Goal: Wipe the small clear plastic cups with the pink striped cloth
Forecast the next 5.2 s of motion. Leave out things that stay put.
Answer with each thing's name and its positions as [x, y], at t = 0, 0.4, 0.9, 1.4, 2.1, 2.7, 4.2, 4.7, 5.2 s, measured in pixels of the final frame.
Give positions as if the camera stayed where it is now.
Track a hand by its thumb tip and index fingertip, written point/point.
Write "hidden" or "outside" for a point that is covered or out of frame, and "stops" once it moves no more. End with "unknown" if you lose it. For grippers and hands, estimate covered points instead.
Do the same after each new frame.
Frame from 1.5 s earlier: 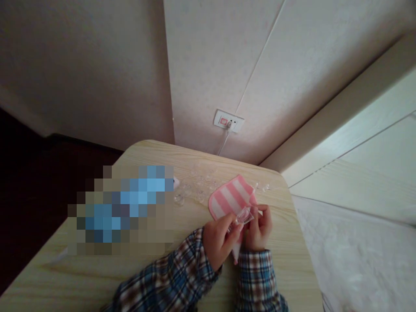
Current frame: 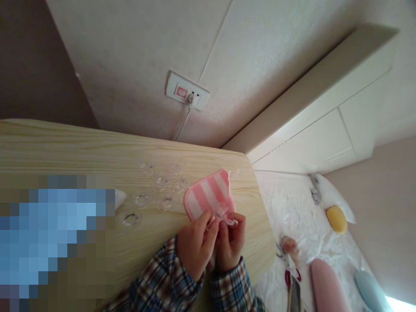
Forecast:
small clear plastic suction cup: [217, 216] [214, 212] [212, 208] [214, 209] [211, 210] [211, 207] stops
left hand: [217, 219]/[217, 227] [214, 217]/[213, 225] [211, 213]/[211, 222] [213, 216]/[211, 226] [210, 216]/[207, 228] [210, 214]/[207, 226] stops
right hand: [225, 221]/[229, 216] [222, 218]/[224, 213] [218, 219]/[219, 214] [219, 218]/[220, 212] [217, 219]/[218, 213] [216, 216]/[218, 212] [214, 214]/[217, 212] [217, 213]/[219, 210] [219, 211]/[220, 209]

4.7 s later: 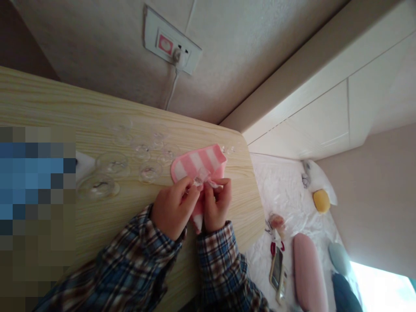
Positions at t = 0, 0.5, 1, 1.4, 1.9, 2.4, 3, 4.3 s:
left hand: [197, 187]/[193, 198] [197, 187]/[193, 198] [196, 189]/[193, 196] [196, 190]/[192, 192] [198, 191]/[192, 189] [197, 192]/[190, 195] [200, 195]/[194, 196] [199, 196]/[197, 196]
right hand: [205, 187]/[208, 186] [208, 187]/[209, 185] [205, 188]/[207, 185] [204, 187]/[206, 184] [205, 186]/[207, 184] [207, 185]/[208, 183] [211, 184]/[212, 183] [218, 182]/[216, 181]

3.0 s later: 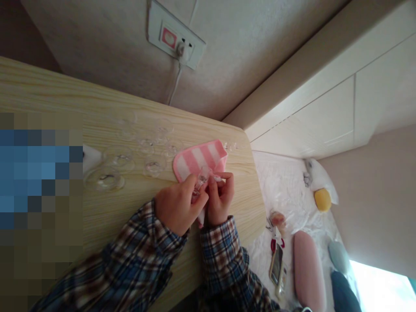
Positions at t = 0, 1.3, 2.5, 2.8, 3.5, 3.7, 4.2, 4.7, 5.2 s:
left hand: [203, 190]/[197, 191] [202, 191]/[199, 191] [213, 192]/[202, 190] [209, 191]/[201, 189] [206, 193]/[201, 191] [205, 193]/[200, 191] [206, 190]/[200, 191] stops

